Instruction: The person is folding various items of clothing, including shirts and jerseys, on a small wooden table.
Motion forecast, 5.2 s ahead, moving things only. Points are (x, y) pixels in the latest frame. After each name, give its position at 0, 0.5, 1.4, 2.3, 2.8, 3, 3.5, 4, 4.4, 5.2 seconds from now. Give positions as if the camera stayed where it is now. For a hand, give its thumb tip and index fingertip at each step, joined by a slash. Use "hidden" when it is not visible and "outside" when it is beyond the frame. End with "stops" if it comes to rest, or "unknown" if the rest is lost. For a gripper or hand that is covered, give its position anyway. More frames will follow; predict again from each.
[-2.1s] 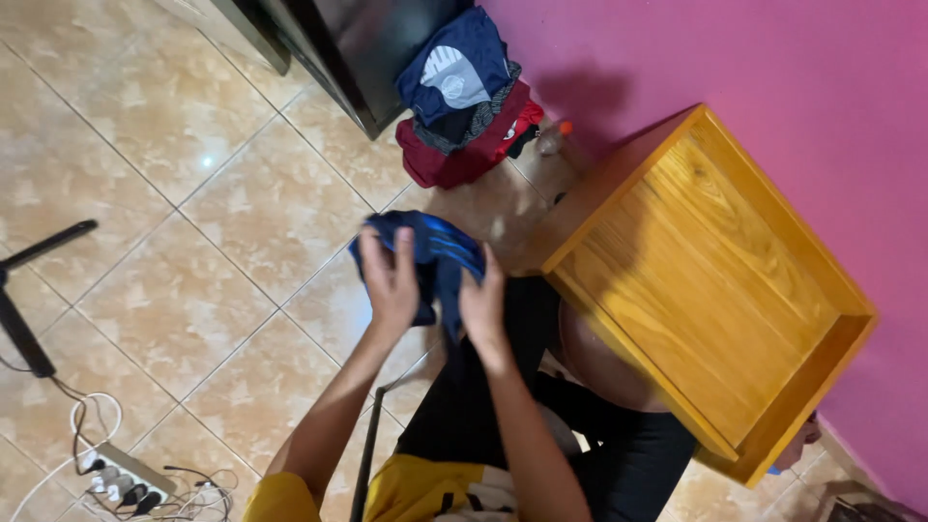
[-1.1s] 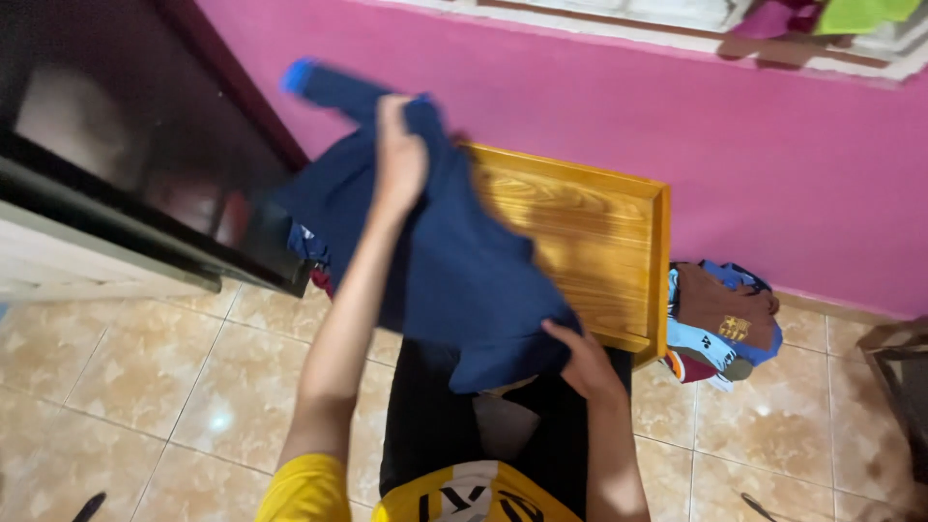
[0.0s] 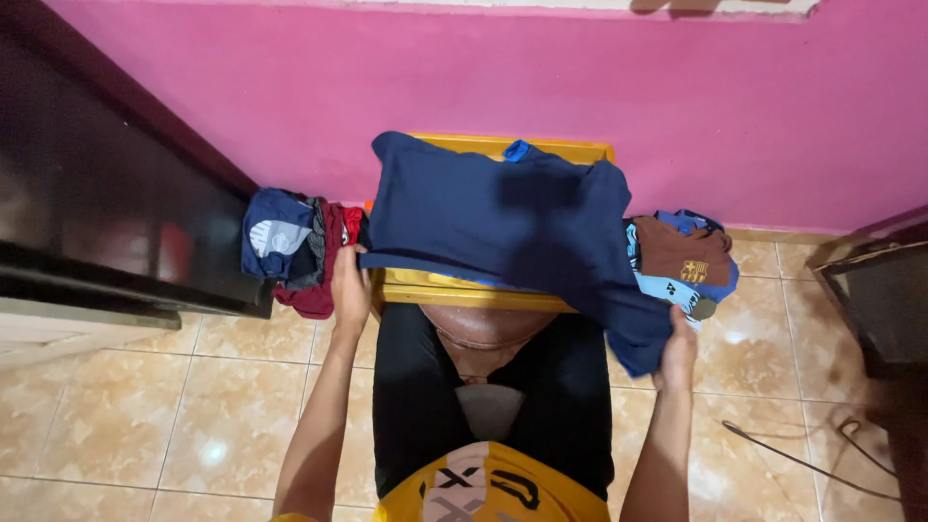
blue striped soccer jersey with navy back: (505, 225) (498, 218) (498, 226) (490, 227) (493, 229) (496, 233) (490, 233) (491, 260) (490, 266) (494, 273)
left hand: (363, 268)/(364, 250) (335, 239)/(329, 233) (329, 263)/(331, 266) (366, 255)/(365, 254) (379, 184)/(381, 173) (387, 182)/(386, 160) (375, 192)/(374, 187) (358, 270)/(359, 261) (350, 273)/(348, 267) (556, 335)/(572, 302)
right hand: (676, 297)/(663, 301) (666, 229)/(679, 227) (661, 255)/(673, 262) (600, 227)/(615, 233) (566, 165)/(570, 155) (549, 174)/(563, 154) (592, 178)/(605, 160) (607, 286)/(600, 259) (602, 282)/(607, 271) (609, 273)/(614, 254)

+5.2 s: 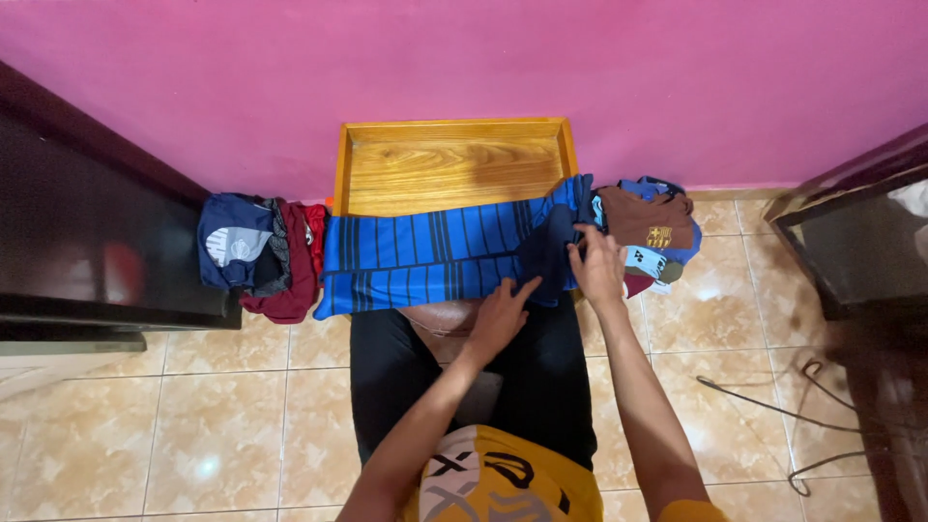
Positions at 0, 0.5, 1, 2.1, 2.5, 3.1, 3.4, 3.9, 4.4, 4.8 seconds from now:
blue striped soccer jersey with navy back: (457, 258) (466, 257) (459, 251) (453, 251) (446, 248) (482, 249) (486, 250) (498, 245) (522, 246) (513, 254)
left hand: (524, 313)/(536, 279) (518, 303)/(528, 281) (484, 276)/(472, 236) (321, 250)/(333, 271) (308, 245)/(300, 239) (382, 289)/(372, 277) (385, 293)/(367, 290) (415, 260)/(409, 261) (435, 288)/(436, 292) (439, 284)/(439, 295)
right hand: (570, 246)/(574, 227) (589, 268)/(574, 256) (551, 241)/(557, 214) (520, 230)/(526, 204) (461, 243)/(469, 218) (413, 234)/(431, 223) (440, 248)/(461, 220) (413, 302)/(430, 250) (477, 267)/(477, 267) (467, 310)/(468, 307)

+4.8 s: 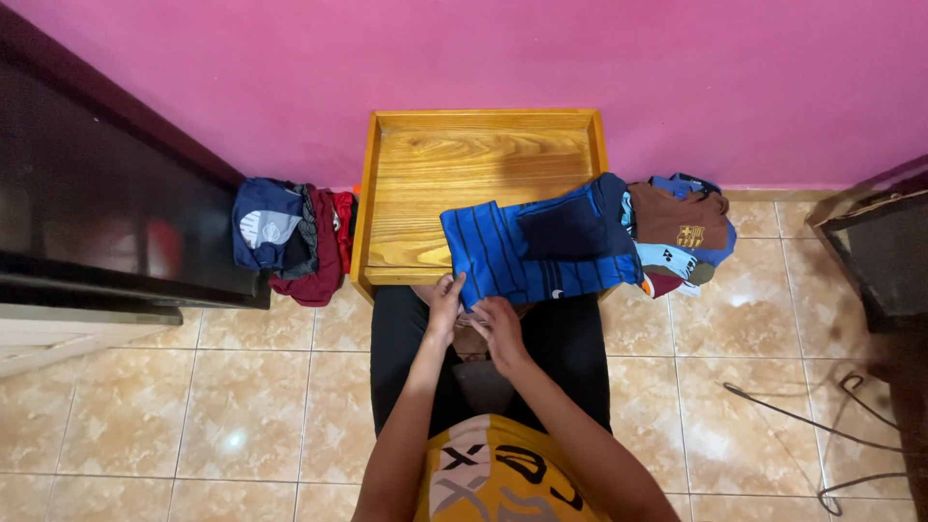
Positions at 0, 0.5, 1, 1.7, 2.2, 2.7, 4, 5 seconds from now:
blue striped soccer jersey with navy back: (539, 246) (506, 250) (540, 248) (533, 236) (568, 288) (700, 215) stops
navy number 14 basketball jersey: (268, 223) (268, 223) (268, 223) (268, 223) (268, 223) (268, 223) (268, 223) (244, 220)
left hand: (463, 273)/(462, 285) (429, 267)/(418, 271) (506, 244)/(489, 245) (620, 270)/(628, 237) (644, 243)/(593, 248) (652, 212)/(644, 175) (319, 317)/(319, 315) (240, 256)/(236, 251)
right hand: (490, 300)/(491, 298) (433, 315)/(460, 262) (542, 264)/(541, 277) (604, 242)/(605, 233) (664, 283)/(646, 277) (757, 254)/(766, 260) (362, 233)/(360, 220) (348, 227)/(348, 219)

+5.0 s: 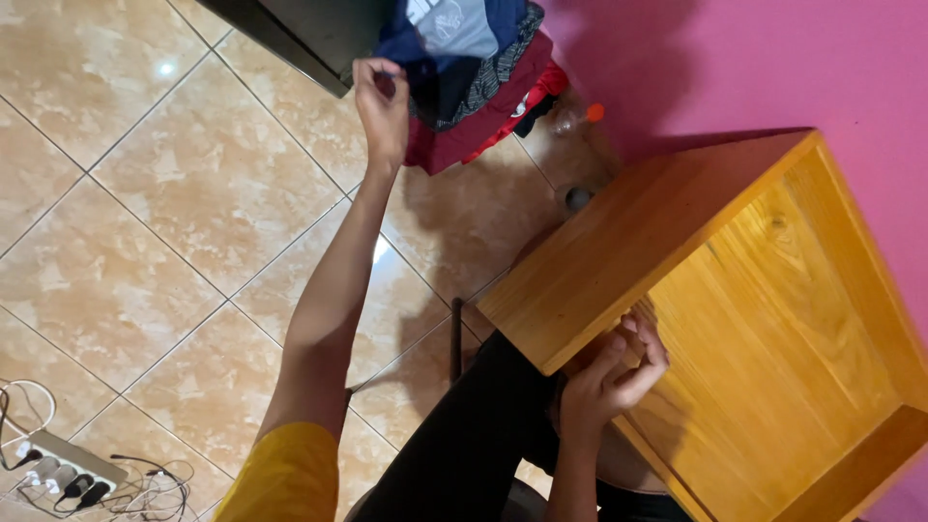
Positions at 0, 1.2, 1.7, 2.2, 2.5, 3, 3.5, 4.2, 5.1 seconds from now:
navy number 14 basketball jersey: (450, 32) (453, 433) outside outside (759, 514) (729, 466) (691, 395) outside (811, 510)
left hand: (393, 77)/(396, 72) (401, 381)/(396, 353) outside outside (593, 407)/(584, 355) (576, 292)/(603, 267) (554, 235)/(543, 230) outside (747, 355)/(759, 282)
right hand: (627, 340)/(640, 327) (490, 476)/(515, 425) outside outside outside outside (804, 398)/(795, 393) outside outside

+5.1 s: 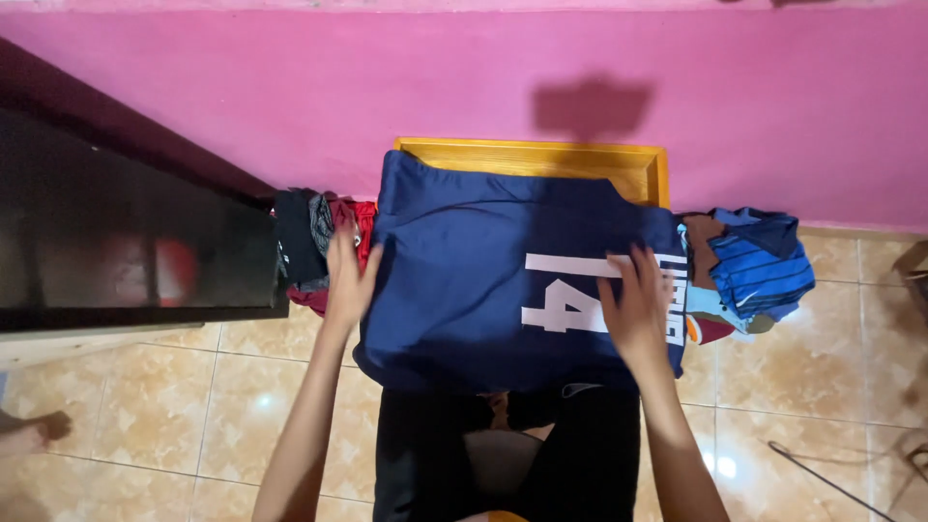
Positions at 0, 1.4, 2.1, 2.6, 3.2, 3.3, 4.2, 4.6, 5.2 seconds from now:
navy number 14 basketball jersey: (515, 276) (517, 294) (504, 316) (515, 267) (518, 266) (517, 266) (511, 257) (497, 249) (513, 294)
left hand: (381, 245)/(350, 219) (379, 393)/(375, 383) (291, 365)/(294, 344) (368, 295)/(369, 282) (364, 295)/(359, 286) (353, 295)/(350, 284) (394, 163)/(391, 141) (368, 176)/(362, 165) (363, 303)/(363, 293)
right hand: (602, 280)/(614, 258) (547, 367)/(558, 372) (624, 390)/(646, 386) (635, 354)/(656, 335) (680, 355)/(673, 353) (694, 350)/(709, 349) (603, 190)/(611, 172) (619, 198)/(615, 191) (602, 318)/(600, 313)

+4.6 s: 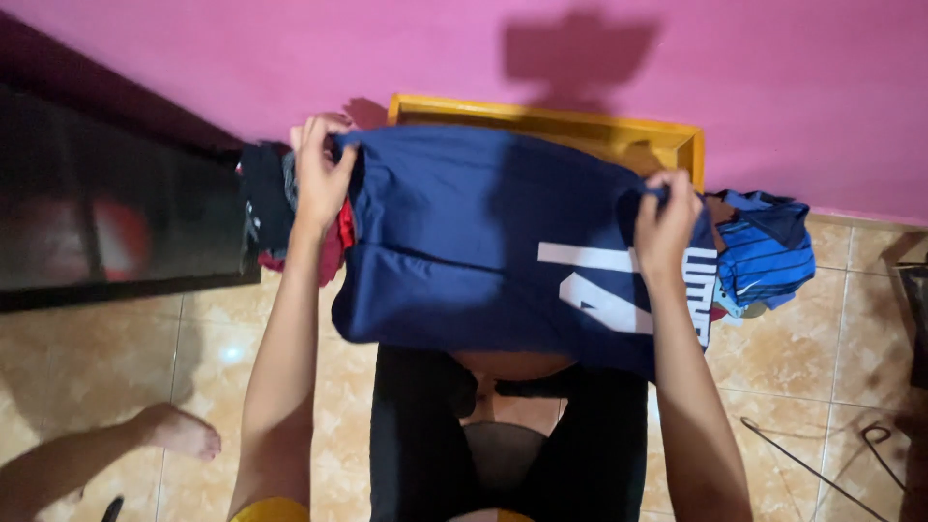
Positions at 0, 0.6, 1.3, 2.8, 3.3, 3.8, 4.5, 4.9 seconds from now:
navy number 14 basketball jersey: (510, 246) (523, 296) (527, 296) (547, 314) (556, 322) (598, 325) (590, 318) (585, 302)
left hand: (357, 148)/(350, 134) (349, 295)/(348, 284) (364, 262)/(360, 269) (405, 354)/(389, 348) (411, 336)/(393, 322) (502, 381)/(498, 377) (479, 331)/(483, 337) (479, 340)/(478, 340)
right hand: (654, 195)/(653, 188) (620, 328)/(620, 324) (469, 327)/(471, 306) (410, 326)/(425, 286) (432, 365)/(451, 304) (486, 316)/(497, 301) (488, 345)/(489, 329) (516, 417)/(532, 385)

